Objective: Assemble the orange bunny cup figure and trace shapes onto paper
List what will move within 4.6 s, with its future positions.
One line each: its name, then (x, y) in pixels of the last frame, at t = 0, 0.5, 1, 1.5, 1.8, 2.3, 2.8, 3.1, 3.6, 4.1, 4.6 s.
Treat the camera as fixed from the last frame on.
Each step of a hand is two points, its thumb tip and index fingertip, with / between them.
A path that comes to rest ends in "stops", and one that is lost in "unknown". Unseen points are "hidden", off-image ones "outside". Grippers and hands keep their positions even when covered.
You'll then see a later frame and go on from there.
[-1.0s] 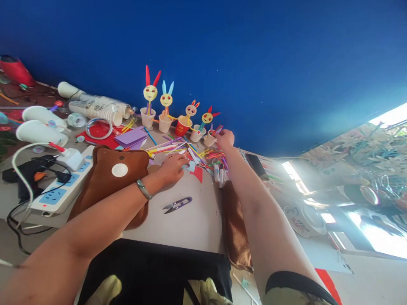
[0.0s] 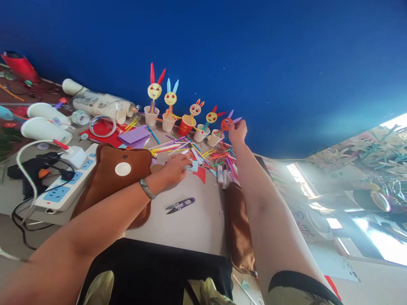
orange paper bunny head with purple ears: (227, 125) (234, 121) (223, 132) (198, 169) (197, 171) (194, 170) (195, 171) (194, 170) (195, 170) (196, 170) (202, 183)
white paper cup with straws: (214, 138) (214, 138) (214, 138) (214, 138) (214, 138) (214, 138) (214, 138) (214, 138) (214, 138) (227, 135) (220, 178)
left hand: (183, 170)/(192, 166) (184, 169)/(193, 165) (192, 162)/(194, 159) (197, 158)/(192, 165) (198, 166)/(194, 167) (198, 156)/(193, 165) (195, 164)/(190, 166) (192, 163)/(190, 164) (194, 163)/(190, 165) (197, 164)/(192, 163) (201, 174)/(200, 170)
right hand: (230, 121)/(232, 124) (237, 118)/(240, 121) (227, 131)/(230, 132) (205, 179)/(201, 181) (202, 181)/(197, 181) (200, 180)/(195, 181) (209, 171)/(205, 167) (224, 142)/(227, 136) (222, 128)/(224, 128) (239, 123)/(238, 125) (217, 160)/(215, 158)

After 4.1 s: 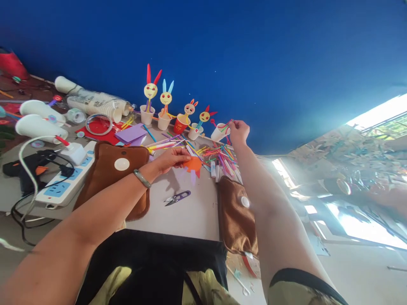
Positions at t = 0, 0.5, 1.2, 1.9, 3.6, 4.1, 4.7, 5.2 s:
orange paper bunny head with purple ears: (192, 164) (198, 174) (199, 173) (204, 177) (183, 153) (181, 156) (178, 157) (178, 161)
white paper cup with straws: (219, 133) (215, 175) (212, 177) (193, 182) (157, 175) (166, 174) (172, 172) (173, 178)
black hot glue gun: (34, 165) (34, 165) (34, 165) (34, 165) hidden outside (193, 171) (191, 170)
left hand: (193, 159)/(188, 158) (197, 166)/(196, 164) (196, 171)/(197, 163) (203, 177)/(200, 176) (178, 154)/(177, 155) (175, 156)/(177, 154) (174, 157)/(174, 159) (175, 163)/(176, 167)
right hand: (230, 122)/(228, 124) (211, 154)/(209, 153) (212, 157)/(211, 157) (201, 158)/(202, 156) unknown

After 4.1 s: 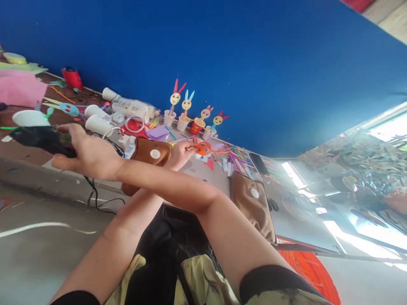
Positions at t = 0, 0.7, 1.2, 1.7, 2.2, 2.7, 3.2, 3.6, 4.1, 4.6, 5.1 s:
orange paper bunny head with purple ears: (203, 149) (200, 150) (200, 154) (201, 156) (203, 157) (203, 156) (206, 154) (203, 151) (205, 148) (226, 146) (220, 144)
white paper cup with straws: (196, 158) (197, 159) (199, 163) (198, 165) (199, 166) (199, 165) (198, 162) (195, 160) (201, 159) (202, 161) (203, 163)
black hot glue gun: (43, 139) (215, 159) (210, 161) (211, 161) (212, 161) (214, 163) (102, 171) (73, 162) stops
left hand: (198, 149)/(199, 148) (197, 150)/(196, 152) (198, 154)/(198, 158) (199, 156)/(199, 159) (199, 155)/(198, 159) (199, 155)/(197, 160) (197, 154)/(198, 156) (196, 153)/(197, 155) (200, 150)/(200, 149) (205, 154)/(208, 155) (203, 156)/(207, 158)
right hand: (57, 154)/(62, 130) (207, 167)/(203, 171) (205, 167)/(203, 163) (204, 166)/(204, 159) (205, 166)/(206, 160) (206, 169)/(206, 161) (105, 181)/(105, 164) (64, 161)/(66, 148) (214, 154)/(223, 152) (228, 147)/(228, 147) (219, 146)/(222, 146)

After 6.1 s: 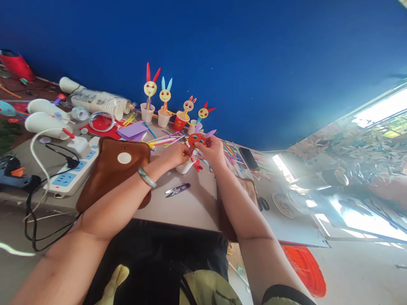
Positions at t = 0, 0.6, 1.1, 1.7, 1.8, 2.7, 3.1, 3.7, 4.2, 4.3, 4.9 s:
orange paper bunny head with purple ears: (197, 141) (198, 140) (199, 141) (198, 142) (197, 142) (196, 144) (196, 145) (197, 145) (198, 144) (203, 141) (237, 115)
white paper cup with straws: (184, 166) (185, 167) (185, 167) (185, 167) (185, 167) (184, 167) (185, 168) (185, 168) (185, 168) (188, 164) (221, 131)
left hand: (188, 158)/(189, 158) (190, 157)/(191, 159) (189, 156)/(191, 156) (191, 149)/(188, 147) (191, 149)/(189, 148) (192, 150)/(189, 149) (192, 151)/(189, 149) (192, 151)/(189, 150) (193, 150)/(189, 148) (192, 145)/(188, 141) (197, 160)/(198, 155)
right hand: (194, 143)/(198, 140) (191, 144)/(201, 140) (191, 144)/(205, 135) (191, 146)/(203, 137) (191, 147)/(202, 139) (192, 150)/(201, 144) (192, 151)/(200, 143) (190, 151)/(201, 140) (192, 149)/(203, 140) (197, 146)/(209, 137) (231, 119)/(240, 114)

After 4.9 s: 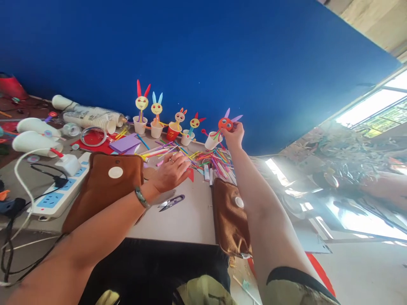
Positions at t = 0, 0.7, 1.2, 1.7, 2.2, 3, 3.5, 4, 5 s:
orange paper bunny head with purple ears: (226, 125) (212, 128) (211, 127) stops
white paper cup with straws: (212, 141) (203, 141) (201, 141) stops
left hand: (188, 170)/(190, 165) (185, 177)/(186, 180) (184, 176)/(185, 179) (184, 175)/(184, 179) (184, 175)/(183, 179) (176, 163)/(176, 165) (184, 170)/(183, 172) (181, 168)/(179, 172) (178, 168)/(178, 172)
right hand: (220, 128)/(229, 124) (210, 131)/(214, 125) (208, 131)/(213, 126) (205, 133)/(211, 129) (200, 132)/(200, 129) (181, 144)/(179, 146) (195, 146)/(193, 147) (206, 156)/(210, 148) (216, 169)/(217, 156)

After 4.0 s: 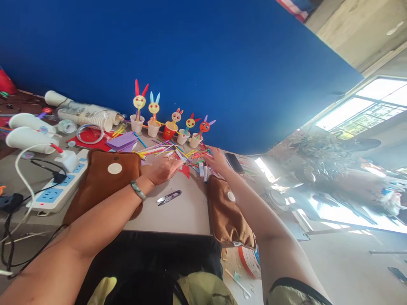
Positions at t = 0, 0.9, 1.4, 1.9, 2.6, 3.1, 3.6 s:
left hand: (178, 165)/(176, 168) (176, 165)/(175, 169) (177, 161)/(174, 166) (176, 161)/(172, 167) (183, 173)/(182, 172) (183, 181)/(186, 174) (184, 181)/(183, 177)
right hand: (201, 154)/(205, 146) (211, 166)/(212, 154) unknown

